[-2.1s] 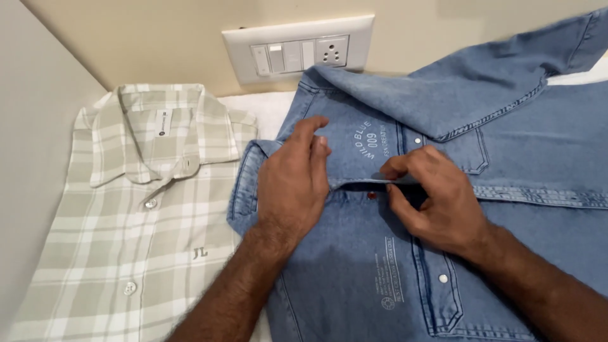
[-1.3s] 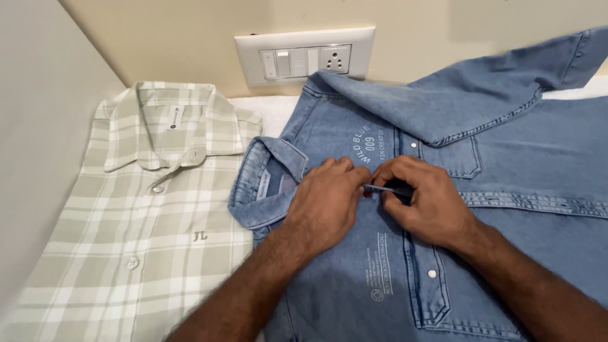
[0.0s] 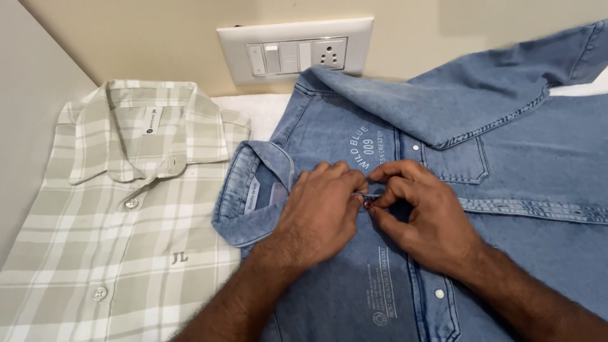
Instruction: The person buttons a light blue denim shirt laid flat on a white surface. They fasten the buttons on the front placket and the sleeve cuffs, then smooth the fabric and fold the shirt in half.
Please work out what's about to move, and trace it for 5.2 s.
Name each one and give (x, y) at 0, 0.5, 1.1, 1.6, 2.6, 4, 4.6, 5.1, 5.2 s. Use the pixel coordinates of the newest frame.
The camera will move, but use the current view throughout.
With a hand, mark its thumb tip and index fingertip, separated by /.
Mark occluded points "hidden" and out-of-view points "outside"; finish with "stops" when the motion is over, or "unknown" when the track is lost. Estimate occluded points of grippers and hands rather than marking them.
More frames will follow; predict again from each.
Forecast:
light blue denim shirt: (450, 203) (451, 204) (451, 206) (451, 206) (453, 209) (451, 216) (441, 209) stops
left hand: (358, 199)/(360, 193) (366, 215)/(360, 197) (370, 210)/(359, 197) (368, 210)/(355, 200) (364, 211)/(367, 203) (304, 200)/(287, 192) (307, 198)/(300, 195) (309, 197)/(303, 201) (308, 197)/(302, 202)
right hand: (375, 215)/(385, 208) (376, 215)/(380, 210) (376, 208)/(381, 186) (380, 212)/(379, 199) (379, 209)/(385, 199) (335, 231)/(349, 201) (323, 185)/(321, 179) (324, 193)/(327, 182) (323, 194)/(327, 183)

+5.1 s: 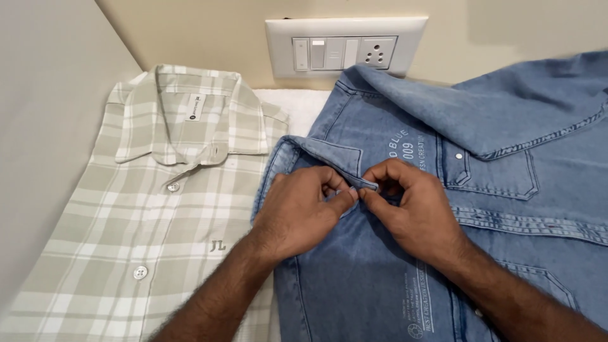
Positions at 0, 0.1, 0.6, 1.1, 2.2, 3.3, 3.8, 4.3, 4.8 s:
left hand: (351, 196)/(342, 200) (350, 197)/(341, 201) (347, 191)/(340, 201) (345, 191)/(353, 175) (341, 204)/(346, 175) (351, 185)/(341, 198) (348, 170)/(336, 204) (351, 183)/(336, 204) (348, 179)/(336, 199)
right hand: (363, 193)/(366, 183) (362, 194)/(366, 184) (357, 203)/(360, 187) (360, 198)/(365, 181) (360, 211)/(361, 191) (359, 195)/(361, 180) (356, 197)/(363, 180) (353, 195)/(364, 185) (356, 205)/(363, 190)

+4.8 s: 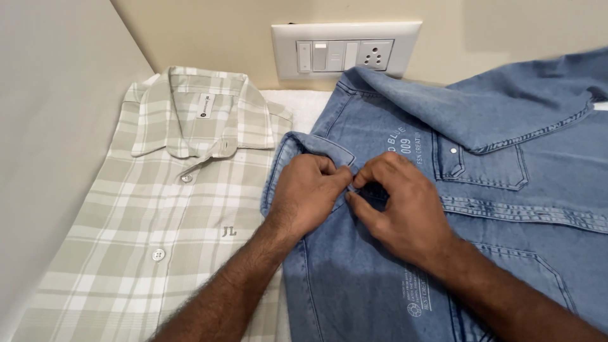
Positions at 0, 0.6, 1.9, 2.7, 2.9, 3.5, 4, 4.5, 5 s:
left hand: (348, 172)/(337, 192) (352, 185)/(337, 192) (320, 163)/(301, 155) (375, 213)/(354, 161) (368, 207)/(354, 170) (404, 233)/(398, 185) (404, 221)/(384, 181) (453, 213)/(453, 194) (457, 204)/(449, 196)
right hand: (356, 196)/(363, 182) (362, 185)/(362, 177) (373, 187)/(397, 143) (440, 215)/(438, 167) (440, 220)/(438, 170) (441, 226)/(431, 183) (480, 229)/(465, 181) (469, 229)/(470, 204) (474, 221)/(476, 207)

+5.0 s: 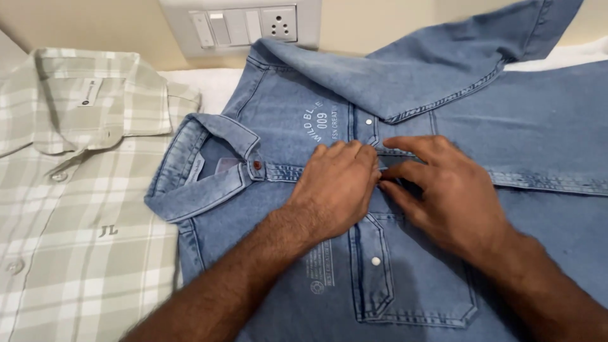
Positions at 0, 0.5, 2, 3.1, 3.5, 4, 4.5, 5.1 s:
left hand: (375, 175)/(369, 167) (376, 175)/(374, 169) (374, 167)/(370, 161) (377, 182)/(382, 169) (383, 190)/(378, 174) (384, 187)/(383, 173) (381, 184)/(382, 172) (383, 184)/(385, 165)
right hand: (388, 191)/(389, 177) (389, 193)/(390, 182) (394, 191)/(390, 173) (391, 192)/(398, 185) (397, 188)/(402, 180) (396, 188)/(399, 172) (397, 189)/(396, 175) (394, 190)/(394, 176)

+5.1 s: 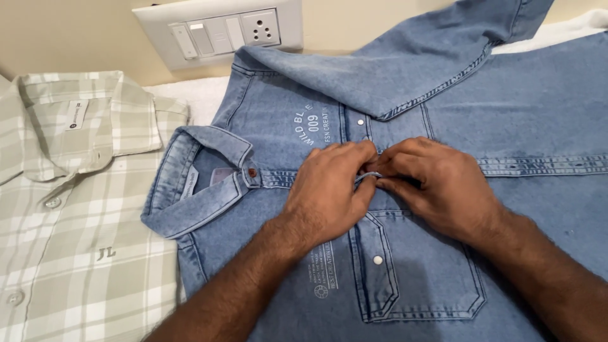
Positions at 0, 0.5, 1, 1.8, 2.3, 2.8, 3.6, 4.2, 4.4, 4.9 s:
left hand: (371, 180)/(371, 162) (369, 188)/(372, 161) (366, 181)/(368, 164) (372, 184)/(368, 162) (379, 216)/(376, 187) (371, 191)/(371, 175) (375, 189)/(373, 179) (372, 192)/(373, 187) (372, 192)/(373, 187) (379, 191)/(375, 171)
right hand: (383, 186)/(381, 171) (385, 184)/(383, 170) (384, 186)/(383, 170) (387, 184)/(388, 173) (390, 189)/(388, 172) (383, 185)/(390, 173) (391, 188)/(388, 176) (394, 195)/(381, 179) (394, 196)/(386, 185) (393, 190)/(387, 173)

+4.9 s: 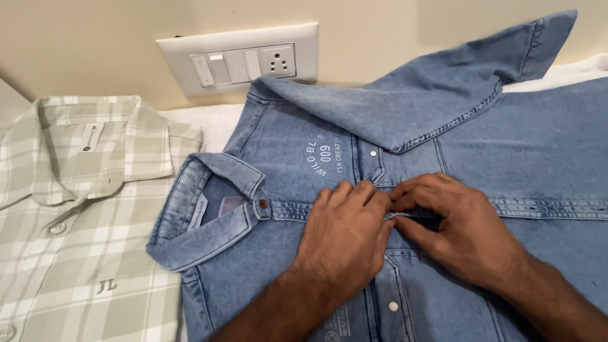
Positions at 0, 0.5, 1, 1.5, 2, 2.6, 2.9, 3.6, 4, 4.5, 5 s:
left hand: (388, 226)/(384, 206) (383, 226)/(387, 204) (387, 228)/(390, 203) (385, 231)/(391, 206) (388, 223)/(384, 211) (387, 212)/(384, 194) (389, 227)/(388, 201) (385, 222)/(383, 208) (390, 225)/(385, 206) (394, 229)/(390, 204) (387, 232)/(386, 224)
right hand: (402, 226)/(395, 207) (399, 219)/(396, 205) (396, 224)/(406, 217) (398, 219)/(400, 205) (402, 223)/(400, 206) (398, 217)/(402, 208) (403, 229)/(398, 207) (399, 219)/(403, 206) (400, 225)/(402, 210) (401, 226)/(404, 209) (403, 234)/(404, 223)

